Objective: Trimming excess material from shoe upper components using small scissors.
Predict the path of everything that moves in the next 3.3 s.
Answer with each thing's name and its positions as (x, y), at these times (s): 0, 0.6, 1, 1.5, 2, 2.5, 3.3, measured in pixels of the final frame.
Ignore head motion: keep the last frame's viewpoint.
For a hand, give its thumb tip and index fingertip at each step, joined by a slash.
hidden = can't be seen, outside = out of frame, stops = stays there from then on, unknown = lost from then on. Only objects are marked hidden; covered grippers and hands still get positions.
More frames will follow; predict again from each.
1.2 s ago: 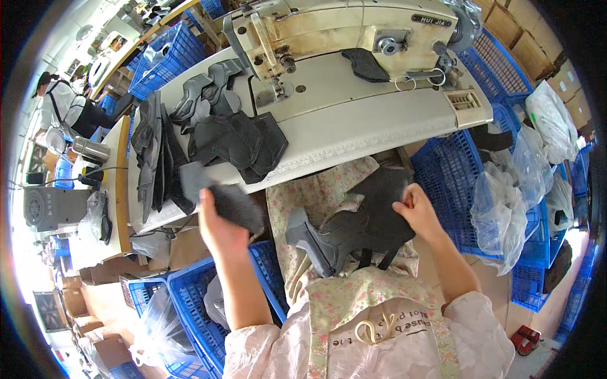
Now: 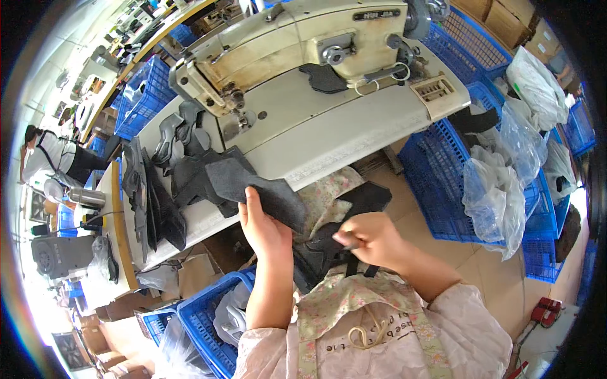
dark grey flat fabric piece: (258, 192) (339, 235) (327, 217) (483, 124) hidden hidden hidden
black shoe upper with grey trim: (327, 242) (327, 242) (327, 242) (327, 242) (347, 229) (351, 235) (199, 236)
small metal scissors: (351, 246) (350, 170) (360, 190) (369, 193) (379, 197) (388, 200) (360, 210)
left hand: (254, 189)/(257, 184) (334, 240)/(335, 242) (322, 213)/(326, 206) (294, 214)/(298, 211) (326, 283)/(324, 252) (335, 257)/(334, 232) (172, 201)/(176, 193)
right hand: (337, 236)/(350, 235) (341, 193)/(347, 194) (357, 200)/(351, 197) (488, 144)/(490, 141) (404, 196)/(407, 191) (376, 219)/(375, 213) (347, 222)/(337, 208)

